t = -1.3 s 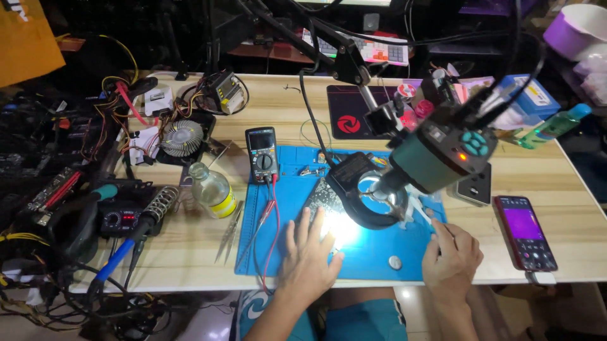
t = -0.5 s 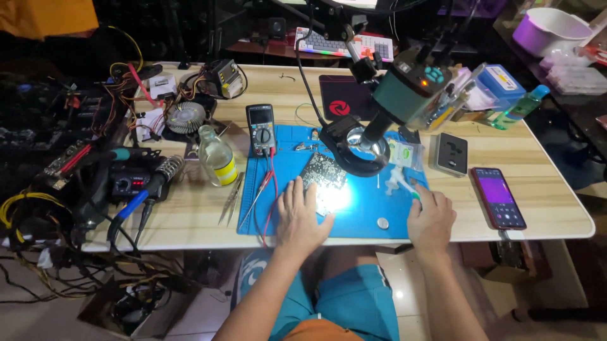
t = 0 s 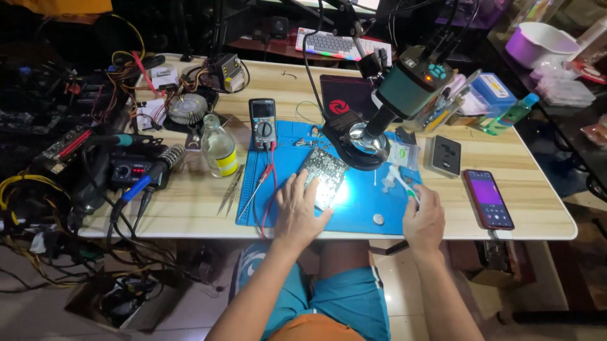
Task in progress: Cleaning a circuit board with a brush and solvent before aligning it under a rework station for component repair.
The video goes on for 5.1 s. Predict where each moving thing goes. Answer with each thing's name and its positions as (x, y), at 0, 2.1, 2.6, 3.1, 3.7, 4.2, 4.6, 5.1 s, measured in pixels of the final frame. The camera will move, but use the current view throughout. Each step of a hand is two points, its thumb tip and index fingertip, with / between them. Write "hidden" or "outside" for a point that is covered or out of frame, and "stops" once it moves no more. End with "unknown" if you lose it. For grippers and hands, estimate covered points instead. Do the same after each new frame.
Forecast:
white and green toothbrush: (409, 190) (402, 203) stops
clear bottle with yellow label: (219, 148) (219, 148) (219, 148) (219, 148) (213, 144) (303, 221) (342, 265) (337, 292)
small silver bottle cap: (378, 219) (378, 219) (378, 219) (378, 219) (381, 219) (362, 219) (383, 256) (361, 291)

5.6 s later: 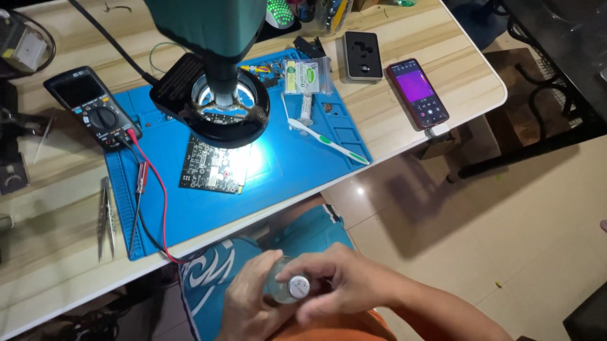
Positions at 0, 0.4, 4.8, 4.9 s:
circuit board: (216, 159) (216, 159) (203, 161) (200, 162)
clear bottle with yellow label: (285, 283) (315, 230) hidden hidden
small silver bottle cap: (299, 286) (364, 227) hidden hidden
left hand: (302, 295)/(277, 254) (301, 286)/(268, 232) unknown
right hand: (304, 316)/(281, 282) (350, 249)/(339, 221) (223, 212)/(211, 126) (217, 209)/(207, 124)

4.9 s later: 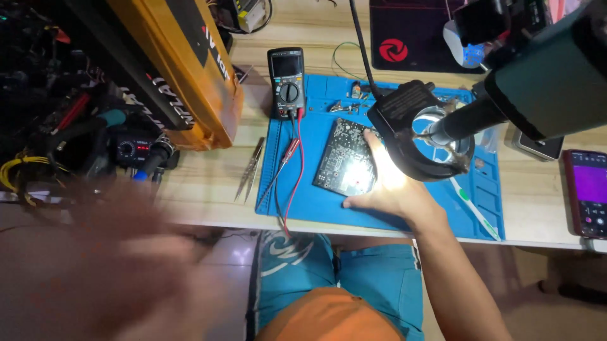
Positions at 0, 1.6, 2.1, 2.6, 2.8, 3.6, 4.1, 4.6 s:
circuit board: (348, 160) (327, 182) (323, 189) (310, 208) (307, 213) (289, 197) (283, 195) (289, 200)
orange and black taped box hood: (169, 71) hidden hidden (281, 116) (277, 122) (301, 115) (315, 111) (325, 90)
right hand: (345, 207)/(368, 129) (341, 225)/(347, 179) (334, 222)/(343, 179) (322, 224)/(329, 172) (317, 222)/(324, 172) (310, 213)/(320, 177) (302, 212)/(315, 173) (300, 213)/(315, 171)

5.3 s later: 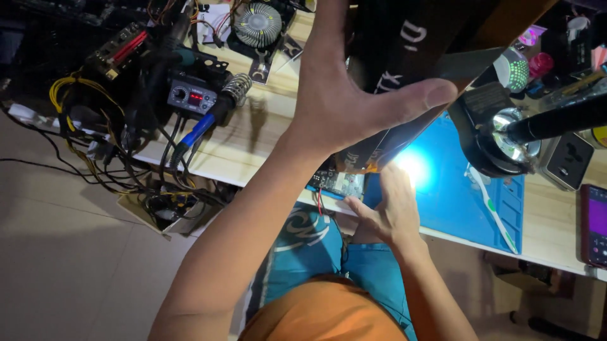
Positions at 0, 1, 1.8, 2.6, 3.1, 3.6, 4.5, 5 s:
circuit board: (338, 181) (330, 161) (323, 161) stops
orange and black taped box hood: (417, 71) (359, 136) stops
left hand: (437, 96)/outside (256, 275)/(264, 265) (237, 188)/(244, 192) (227, 169)/(227, 162) (222, 193)/(228, 191) (203, 193)/(213, 193) (241, 218)/(243, 216) (133, 175)/(126, 161)
right hand: (348, 195)/(371, 156) (354, 197)/(375, 160) (366, 189)/(383, 168) unknown

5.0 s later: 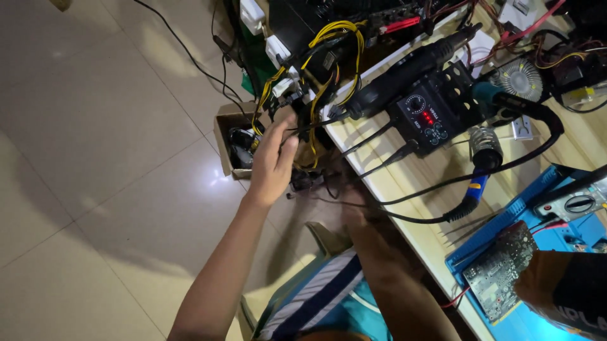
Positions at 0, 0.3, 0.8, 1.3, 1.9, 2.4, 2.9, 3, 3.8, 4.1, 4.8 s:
yellow and black cable bundle: (318, 102) (320, 102) (311, 97) (294, 91) (299, 93) (309, 91) stops
black power plug with cord: hidden hidden hidden hidden (319, 160) (305, 145) (307, 138) (304, 136) (303, 126) (305, 125) hidden
left hand: (292, 138)/(289, 117) (297, 122)/(303, 117) (311, 122)/(303, 118) (291, 106)/(277, 101) (295, 111)/(280, 99) (305, 134)/(294, 134) (313, 142)/(302, 131) (311, 141)/(299, 127) (301, 134)/(299, 114) (311, 131)/(298, 116) (283, 200)/(275, 184)
right hand: (331, 177)/(336, 182) (335, 175)/(340, 182) (338, 174)/(339, 182) (342, 184)/(341, 182) (328, 165)/(329, 171) (318, 152)/(319, 161) (319, 153)/(313, 159) (325, 158)/(315, 162) (374, 290)/(359, 278) (395, 315)/(380, 301) (400, 323)/(403, 314)

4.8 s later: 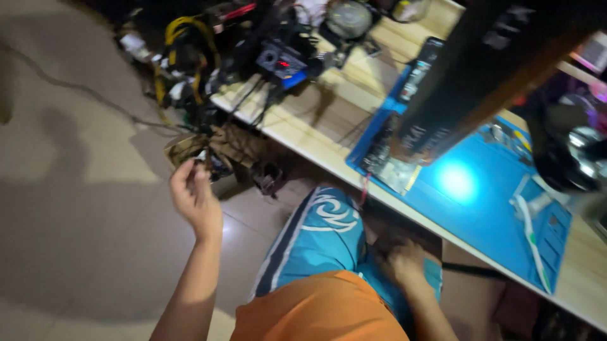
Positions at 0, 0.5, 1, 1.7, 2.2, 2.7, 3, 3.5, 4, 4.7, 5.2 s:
circuit board: (391, 163) (391, 163) (392, 167) (391, 170) (389, 170) (387, 170) (394, 173) (399, 175) stops
multimeter probes with leads: hidden hidden hidden (387, 113) (385, 112) (368, 101) (370, 108) stops
left hand: (199, 172)/(191, 164) (391, 203)/(394, 177) (388, 185)/(390, 152) (385, 185)/(386, 165) (383, 154)/(386, 140) (369, 139)/(370, 125) (400, 174)/(408, 142) (412, 185)/(415, 155) (413, 187)/(413, 158) (416, 189)/(414, 160) (409, 190)/(414, 154)
right hand: (376, 257)/(379, 250) (371, 273)/(380, 263) (403, 189)/(430, 155) (396, 197)/(424, 164) (401, 200)/(426, 168) (402, 199)/(421, 168) (413, 192)/(425, 166) (417, 187)/(425, 165) stops

